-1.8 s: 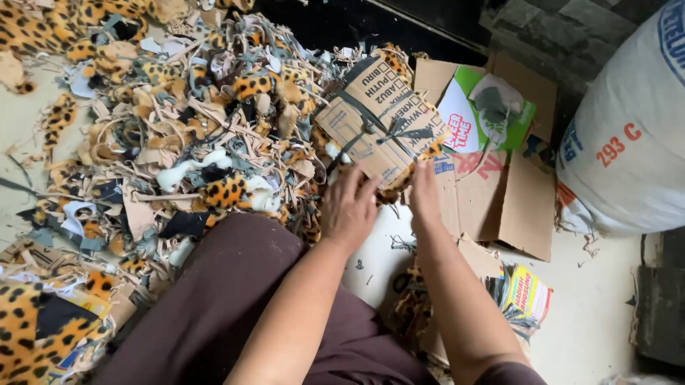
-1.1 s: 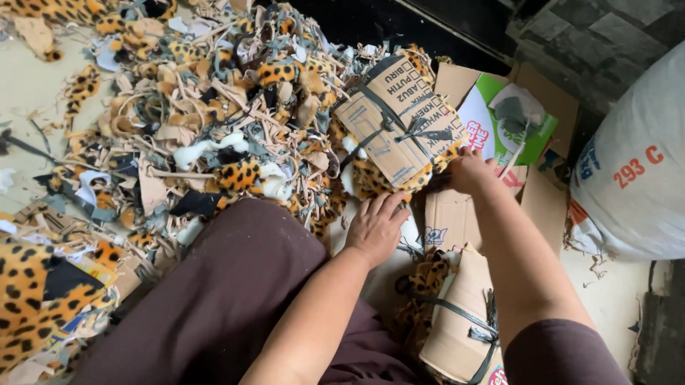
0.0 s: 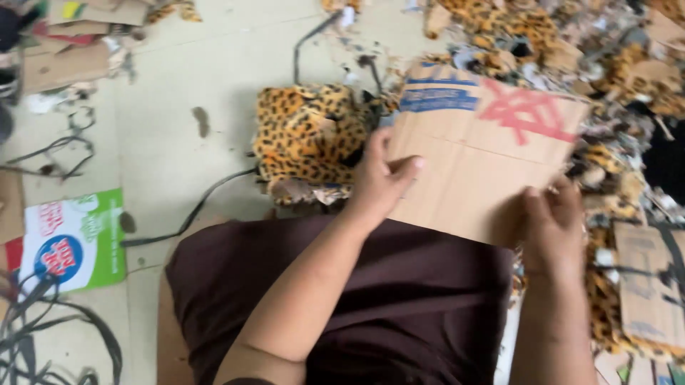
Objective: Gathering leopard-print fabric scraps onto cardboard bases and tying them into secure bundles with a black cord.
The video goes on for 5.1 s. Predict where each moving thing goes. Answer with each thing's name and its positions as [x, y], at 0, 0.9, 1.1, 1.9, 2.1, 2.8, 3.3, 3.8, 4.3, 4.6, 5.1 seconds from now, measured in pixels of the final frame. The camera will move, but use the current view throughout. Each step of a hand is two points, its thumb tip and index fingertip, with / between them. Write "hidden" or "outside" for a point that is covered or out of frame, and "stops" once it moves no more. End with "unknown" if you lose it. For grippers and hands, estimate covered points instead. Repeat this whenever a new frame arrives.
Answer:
brown cardboard sheet with red and blue print: [482, 155] [315, 140] stops
black cord: [203, 201] [203, 201] [203, 201] [203, 201] [207, 198] [209, 195] [207, 194] [209, 195] [211, 188] [212, 190] [204, 186]
left hand: [420, 163]/[395, 135] [331, 140]/[324, 119] [330, 138]/[322, 117] [333, 140]/[323, 117] [332, 139]/[323, 117] [333, 140]/[324, 117] [333, 140]/[323, 116] [334, 141]/[324, 118] [334, 141]/[326, 116] [335, 141]/[327, 118] [338, 145]/[331, 115]
right hand: [533, 193]/[540, 180] [368, 140]/[383, 126] [377, 134]/[382, 124] [367, 139]/[373, 141] [382, 137]/[381, 143] [380, 140]/[383, 142] [391, 135]/[387, 141] [373, 142]/[368, 142] [396, 133]/[390, 138] [373, 159]/[377, 139] [379, 111]/[380, 124]

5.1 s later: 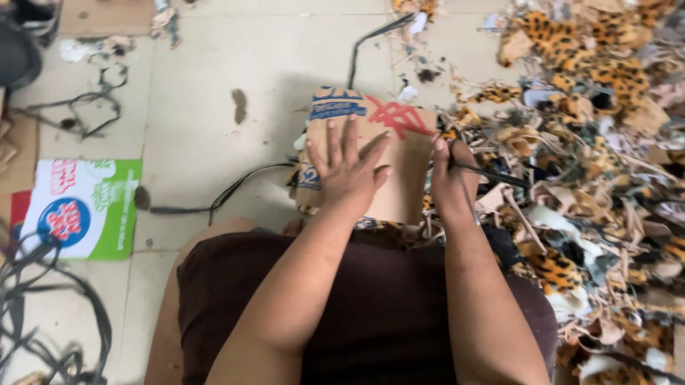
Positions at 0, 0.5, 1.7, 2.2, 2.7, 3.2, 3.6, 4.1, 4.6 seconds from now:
black cord: [236, 186] [260, 163] [321, 136] [303, 144] [303, 152] [329, 150] [311, 146] [318, 146] [332, 149]
left hand: [388, 169]/[387, 135] [254, 177]/[248, 169] [382, 161]/[377, 125] [382, 145]/[373, 155] [375, 136]/[382, 150] [369, 136]/[367, 154] [371, 140]/[374, 139] [367, 137]/[377, 144] [342, 136]/[344, 148]
right hand: [442, 142]/[437, 154] [376, 151]/[376, 133] [383, 146]/[386, 139] [365, 150]/[361, 141] [396, 140]/[386, 132] [381, 162]/[380, 157] [380, 146]/[379, 131] [396, 159]/[393, 149] [415, 153]/[411, 153]

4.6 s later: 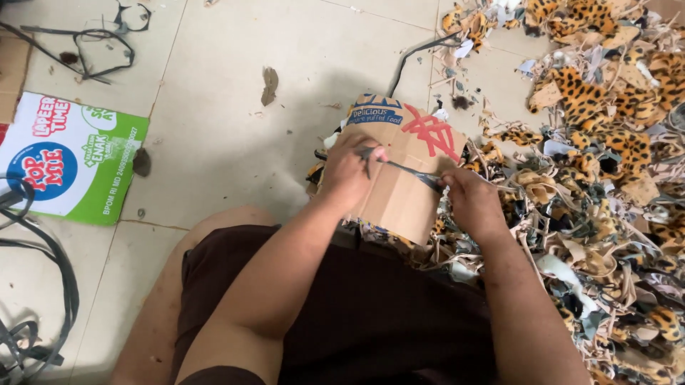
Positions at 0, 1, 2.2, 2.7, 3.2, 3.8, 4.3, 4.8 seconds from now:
black cord: [407, 169] [404, 158] [416, 171] [407, 158] [404, 156] [409, 171] [416, 169] [418, 179]
left hand: [385, 148]/[382, 159] [414, 149]/[403, 143] [414, 189]/[408, 179] [412, 167]/[397, 180] [407, 168]/[398, 173] [402, 186]/[407, 176] [401, 176]/[404, 177] [400, 184]/[398, 184]
right hand: [447, 178]/[441, 177] [400, 166]/[402, 159] [437, 141]/[418, 139] [396, 189]/[409, 158] [406, 173]/[410, 170] [410, 176]/[412, 171] [410, 182]/[409, 178] [425, 178]/[427, 176]

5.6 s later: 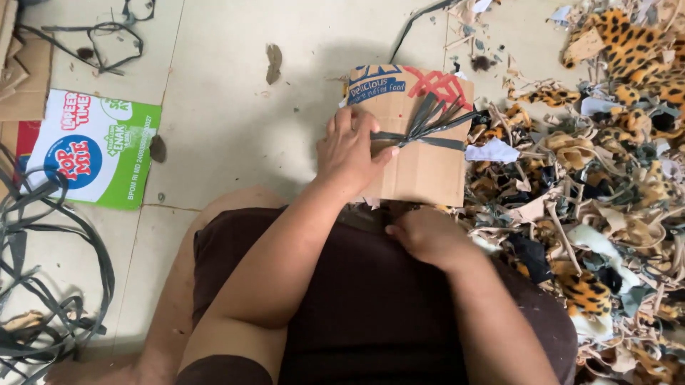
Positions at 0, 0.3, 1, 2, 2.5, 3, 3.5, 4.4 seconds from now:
brown cardboard sheet with red and blue print: [407, 137] [407, 135] [416, 142] [414, 139] [421, 150] [413, 148] [420, 149] [422, 154]
stack of leopard-print fabric scraps: [412, 205] [404, 214] [375, 203] [399, 184] [416, 221] [409, 220] [425, 221] [424, 223]
black cord: [413, 19] [414, 17] [358, 33] [453, 150] [428, 144] [420, 147] [432, 123] [417, 147]
left hand: [391, 149]/[374, 134] [393, 152]/[369, 119] [385, 133]/[367, 87] [348, 65]/[370, 74] [416, 142]/[423, 135] [418, 125]/[406, 139] [419, 144]/[405, 147] [405, 150]/[391, 152]
right hand: [393, 230]/[398, 237] [388, 224]/[390, 229] [503, 182]/[487, 169] [483, 139]/[473, 124] [443, 148]/[435, 149] [430, 142]/[416, 121] [433, 139]/[454, 140] [433, 153]/[431, 139]

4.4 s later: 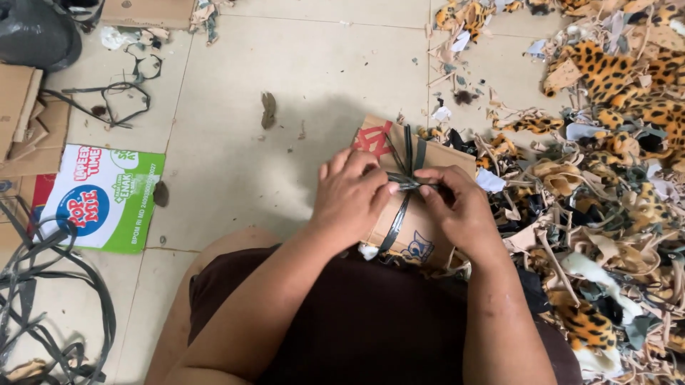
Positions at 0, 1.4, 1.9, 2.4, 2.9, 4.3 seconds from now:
black cord: [407, 181] [415, 182] [417, 170] [406, 172] [413, 178] [413, 186]
left hand: [392, 187]/[380, 189] [404, 180]/[399, 190] [397, 178]/[404, 175] [409, 179]/[403, 190] [398, 191]/[398, 184] [387, 193]/[382, 191]
right hand: [419, 189]/[417, 175] [430, 179]/[428, 175] [414, 191]/[422, 189] [412, 189]/[408, 164] [408, 182]/[409, 186] [430, 193]/[430, 187]

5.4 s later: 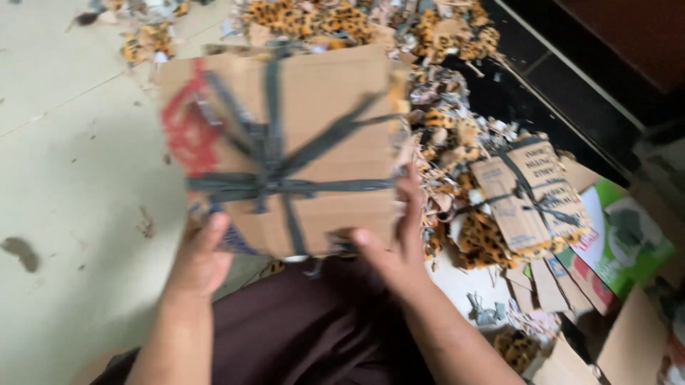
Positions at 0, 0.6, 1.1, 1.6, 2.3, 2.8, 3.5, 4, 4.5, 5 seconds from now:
brown cardboard sheet with red and blue print: [284, 155] [563, 162] [567, 155] [563, 151] [552, 149] stops
stack of leopard-print fabric scraps: [398, 150] [523, 221] [562, 237] [576, 233] [533, 224] stops
black cord: [278, 160] [557, 173] [595, 147] [592, 148] [561, 156] stops
black cord: [310, 185] [585, 157] [591, 150] [590, 150] [574, 130] stops
stack of cardboard pieces with green and white top sheet: [610, 237] [610, 237] [610, 237] [606, 234] [626, 276] outside [436, 161] [290, 192] [339, 161] [377, 71]
left hand: [229, 212]/[226, 175] [526, 162]/[491, 127] [561, 190]/[577, 161] [578, 221]/[594, 197] [567, 318]/[606, 290] outside [349, 233]/[344, 195] [236, 255]/[222, 224] [271, 291]/[267, 261] [204, 230]/[209, 224]
right hand: [353, 232]/[395, 183] [565, 221]/[590, 237] [622, 250]/[614, 244] [614, 276]/[606, 302] [603, 281]/[603, 297] outside [445, 267]/[458, 232] [350, 206]/[353, 184] [376, 190]/[379, 183] [390, 100]/[398, 96]

